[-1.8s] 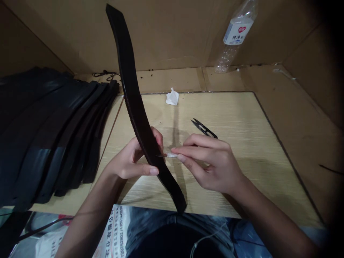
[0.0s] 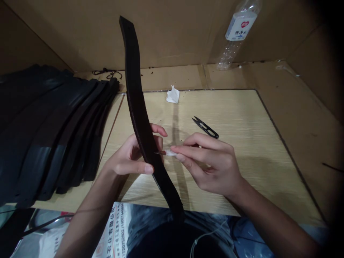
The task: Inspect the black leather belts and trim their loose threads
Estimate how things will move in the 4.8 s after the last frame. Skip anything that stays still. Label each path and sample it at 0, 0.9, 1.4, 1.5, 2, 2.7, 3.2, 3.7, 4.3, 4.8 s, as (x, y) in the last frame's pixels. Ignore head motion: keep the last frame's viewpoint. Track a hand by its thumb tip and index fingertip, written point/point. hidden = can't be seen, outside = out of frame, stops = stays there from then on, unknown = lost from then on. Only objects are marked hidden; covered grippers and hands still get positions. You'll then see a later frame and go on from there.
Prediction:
black leather belt strap: (141, 125) (135, 122) (139, 126) (139, 126) (137, 123) (131, 113) (137, 125) (144, 127) (145, 125) (146, 128)
craft knife wrapped with white tape: (174, 153) (171, 149) (168, 152) (169, 152) (171, 151) (175, 152) (180, 147) (175, 152) (174, 152) (173, 156)
left hand: (154, 174)/(166, 134) (159, 169)/(161, 134) (158, 170)/(164, 133) (158, 169)/(164, 133) (157, 169)/(162, 134) (166, 166)/(166, 137) (160, 163)/(161, 129) (161, 171)/(166, 136) (160, 174)/(166, 141) (158, 176)/(166, 142)
right hand: (180, 156)/(172, 151) (174, 154)/(168, 145) (173, 159)/(169, 147) (174, 158)/(171, 148) (174, 157)/(171, 147) (172, 154)/(170, 149) (182, 151)/(180, 146) (178, 158)/(176, 151) (180, 155)/(177, 151) (177, 160)/(176, 155)

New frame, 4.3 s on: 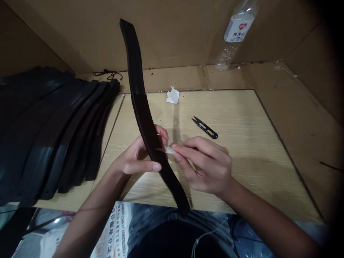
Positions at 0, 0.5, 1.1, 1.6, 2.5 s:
black leather belt strap: (146, 125) (146, 128) (143, 123) (144, 128) (142, 132)
craft knife wrapped with white tape: (174, 150) (173, 155) (170, 150) (175, 148) (214, 117)
left hand: (160, 172)/(166, 140) (158, 175)/(166, 142) (164, 170)/(166, 142) (158, 166)/(162, 137) (150, 158)/(157, 128)
right hand: (179, 154)/(176, 150) (176, 159)/(175, 154) (173, 156)/(170, 147) (178, 152)/(175, 146) (211, 120)/(206, 110)

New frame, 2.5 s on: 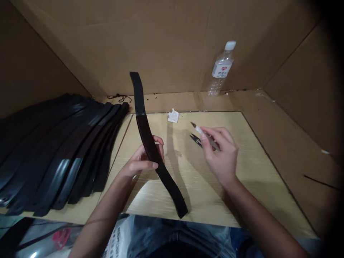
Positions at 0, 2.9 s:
black leather belt strap: (150, 147) outside
craft knife wrapped with white tape: (206, 135) (213, 134)
left hand: (156, 168)/(162, 144) (48, 125)/(56, 121)
right hand: (204, 138)/(200, 130) (213, 138)/(210, 130)

